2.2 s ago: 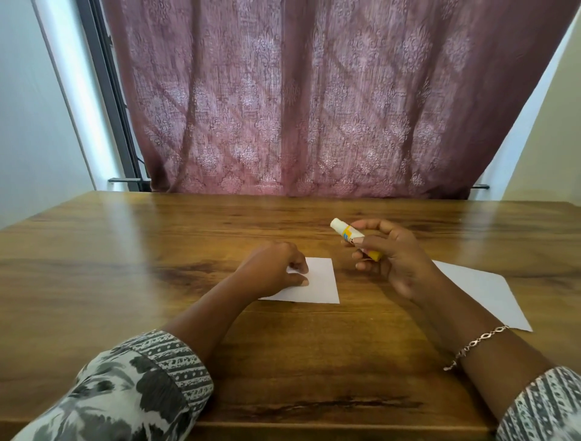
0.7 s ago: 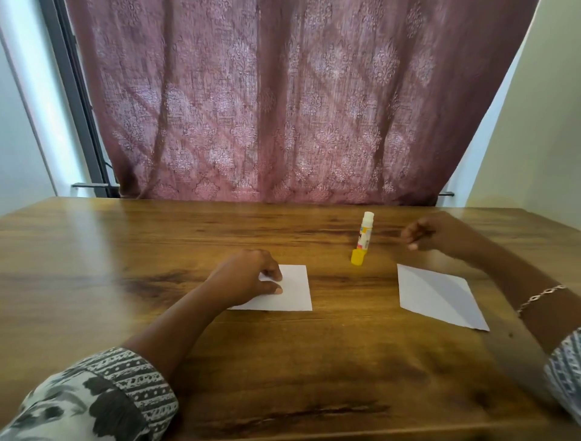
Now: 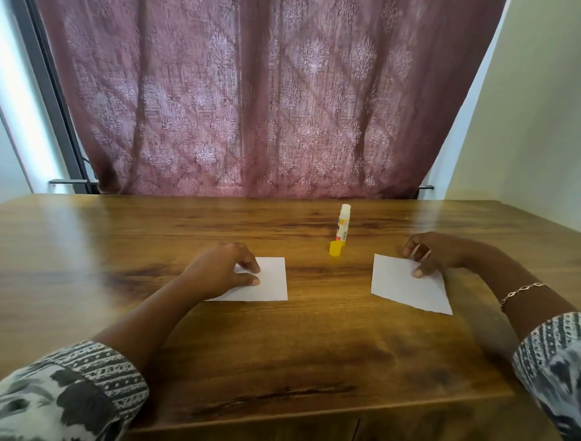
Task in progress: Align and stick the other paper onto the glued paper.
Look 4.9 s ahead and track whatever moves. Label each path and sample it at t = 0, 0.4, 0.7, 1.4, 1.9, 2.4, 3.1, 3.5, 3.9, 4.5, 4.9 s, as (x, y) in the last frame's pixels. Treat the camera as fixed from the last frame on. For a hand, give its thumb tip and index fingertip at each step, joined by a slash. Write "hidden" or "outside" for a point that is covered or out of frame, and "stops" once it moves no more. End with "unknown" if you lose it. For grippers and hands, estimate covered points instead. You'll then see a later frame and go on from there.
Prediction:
plain white paper square: (410, 285) (412, 278) (389, 230) (271, 234) (262, 237) (270, 247) (274, 252) (266, 254) (232, 255) (241, 240) (241, 236)
white paper with dark printed edge: (261, 279) (261, 279) (261, 279) (261, 279) (261, 279) (261, 279) (234, 285) (228, 278) (247, 220) (252, 208) hidden
left hand: (260, 275)/(263, 264) (260, 273)/(263, 263) (257, 250)/(260, 244) (242, 234)/(242, 233) (232, 226)/(234, 224) (239, 249)/(246, 245) (233, 266)/(219, 255) (227, 263)/(217, 245) (208, 235)/(220, 235) (216, 226)/(227, 220) (219, 225)/(229, 218)
right hand: (410, 275)/(402, 257) (410, 270)/(411, 262) (405, 215)/(402, 213) (312, 230)/(306, 233) (309, 218)/(299, 233) (307, 242)/(309, 232) (308, 239)/(310, 233) (305, 233)/(303, 232) (278, 232)/(282, 229) (283, 216)/(287, 207) (286, 217)/(288, 210)

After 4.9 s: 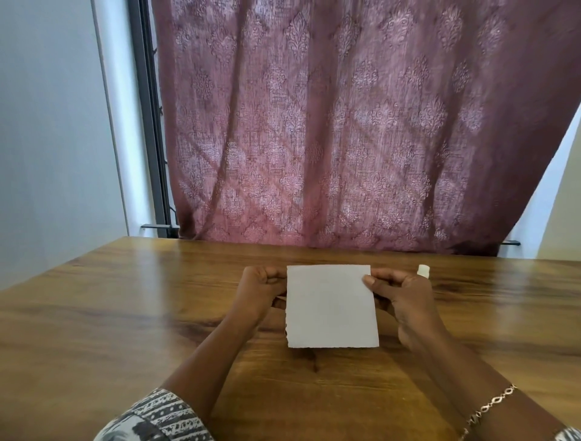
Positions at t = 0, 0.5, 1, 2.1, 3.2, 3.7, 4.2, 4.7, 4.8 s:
plain white paper square: (330, 306) (333, 303) (334, 304) (332, 304) (324, 297) (324, 298) (322, 298) (320, 276) (320, 274)
left hand: (293, 282)/(305, 277) (295, 271)/(307, 274) (293, 266)/(304, 271) (296, 267)/(298, 271) (293, 265)/(293, 264) (292, 266)/(290, 263) (288, 260)/(289, 262) (302, 237)/(300, 240) (311, 229)/(307, 232)
right hand: (362, 279)/(364, 271) (365, 278)/(368, 272) (366, 278)/(370, 271) (365, 276)/(369, 272) (361, 275)/(365, 273) (360, 274)/(362, 270) (359, 272)/(359, 269) (336, 244)/(334, 231) (319, 235)/(319, 226)

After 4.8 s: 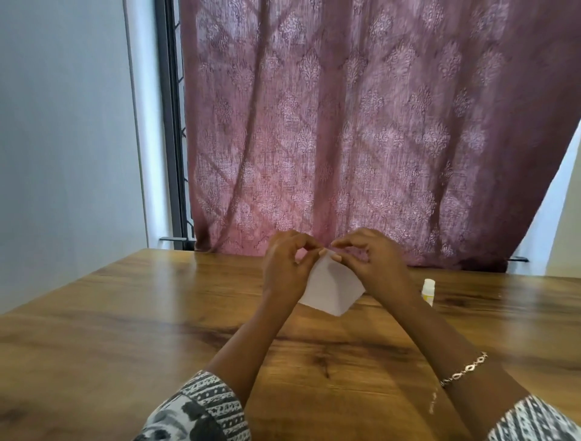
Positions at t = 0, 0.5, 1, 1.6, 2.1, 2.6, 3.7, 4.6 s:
plain white paper square: (331, 286) (347, 290) (341, 287) (329, 272) (331, 272) (332, 297) (327, 276) (333, 298)
left hand: (323, 244)/(319, 247) (337, 252)/(335, 256) (331, 249)/(330, 249) (303, 240)/(304, 240) (303, 237)/(303, 234) (345, 256)/(340, 259) (309, 239)/(309, 242) (339, 260)/(340, 262)
right hand: (331, 250)/(330, 241) (337, 256)/(341, 258) (350, 259)/(349, 259) (369, 256)/(370, 256) (365, 255)/(368, 256) (340, 262)/(344, 263) (362, 265)/(362, 264) (344, 264)/(346, 264)

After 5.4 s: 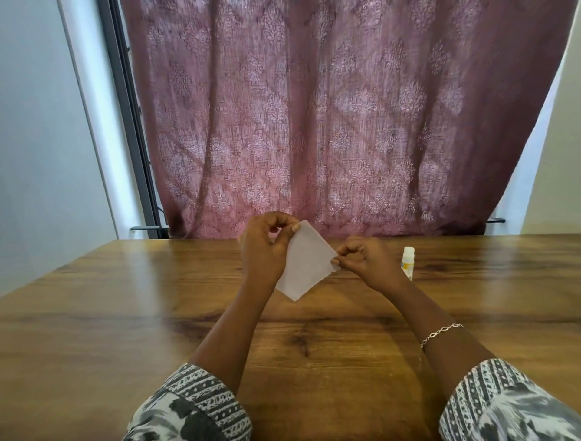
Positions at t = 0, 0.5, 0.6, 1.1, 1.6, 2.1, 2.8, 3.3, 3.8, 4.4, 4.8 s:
plain white paper square: (304, 260) (304, 254) (309, 260) (303, 288) (308, 287) (303, 272) (299, 267) (310, 240) (303, 300) (316, 305) (316, 305)
white paper with dark printed edge: hidden hidden hidden hidden hidden hidden hidden hidden (303, 300) (316, 305) (316, 305)
left hand: (297, 222)/(297, 224) (273, 221)/(273, 218) (287, 224)/(282, 209) (313, 253)/(312, 254) (311, 235)/(312, 237) (304, 225)/(304, 227) (293, 218)/(295, 219) (287, 236)/(288, 234) (289, 320)/(290, 316) (311, 311)/(311, 288) (322, 305)/(316, 292)
right hand: (332, 259)/(332, 259) (338, 244)/(340, 244) (337, 242)/(339, 244) (323, 251)/(325, 251) (317, 246)/(315, 244) (319, 257)/(320, 256) (328, 253)/(326, 249) (337, 243)/(340, 241) (334, 321)/(325, 316) (355, 299)/(335, 299) (431, 272)/(422, 250)

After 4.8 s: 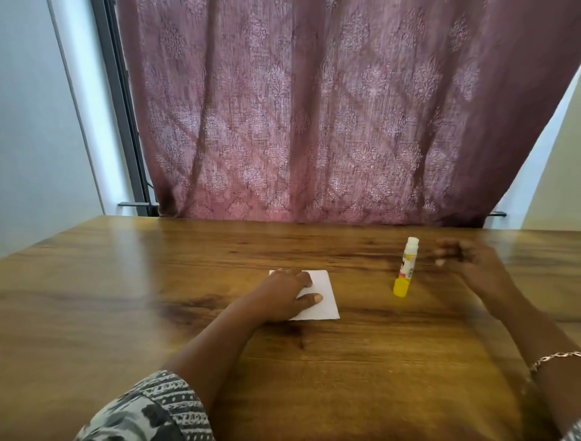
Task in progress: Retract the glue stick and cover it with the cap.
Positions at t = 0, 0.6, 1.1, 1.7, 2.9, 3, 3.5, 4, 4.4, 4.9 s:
white and yellow glue stick: (409, 260) (408, 259) (357, 247) (342, 253) stops
left hand: (319, 295)/(313, 280) (325, 300)/(325, 278) (370, 250)/(360, 236) (348, 246)/(350, 237) (344, 248)/(352, 236) (345, 250)/(353, 238) (343, 250)/(349, 239) (348, 256)/(349, 242) (349, 255)/(346, 241) (343, 259)/(344, 245)
right hand: (434, 265)/(427, 243) (397, 268)/(398, 260) (348, 257)/(343, 245) (324, 284)/(329, 250) (329, 288)/(325, 252) (333, 287)/(328, 256) (333, 287)/(326, 256) (328, 289)/(324, 244) (329, 287)/(327, 259) (331, 287)/(324, 260)

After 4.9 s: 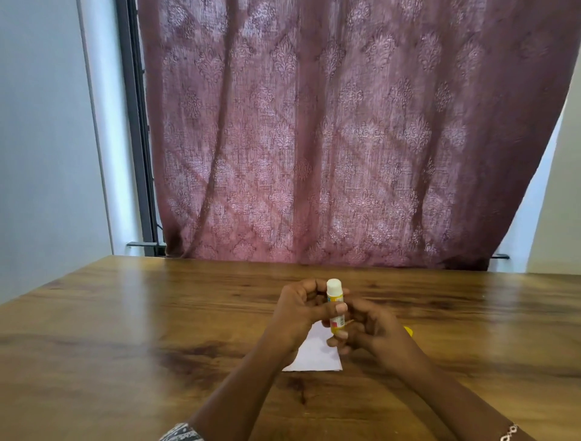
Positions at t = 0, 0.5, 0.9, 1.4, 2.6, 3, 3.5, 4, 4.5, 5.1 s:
left hand: (344, 307)/(344, 292) (346, 306)/(347, 290) (347, 309)/(348, 292) (346, 309)/(347, 292) (354, 323)/(340, 305) (353, 321)/(343, 306) (354, 319)/(342, 304) (358, 315)/(343, 302) (357, 313)/(342, 301) (357, 326)/(344, 308)
right hand: (332, 336)/(325, 307) (334, 332)/(329, 301) (332, 336)/(328, 302) (332, 337)/(328, 303) (337, 339)/(331, 325) (343, 335)/(333, 324) (338, 343)/(331, 325) (326, 345)/(331, 317) (328, 345)/(328, 313) (410, 343)/(382, 317)

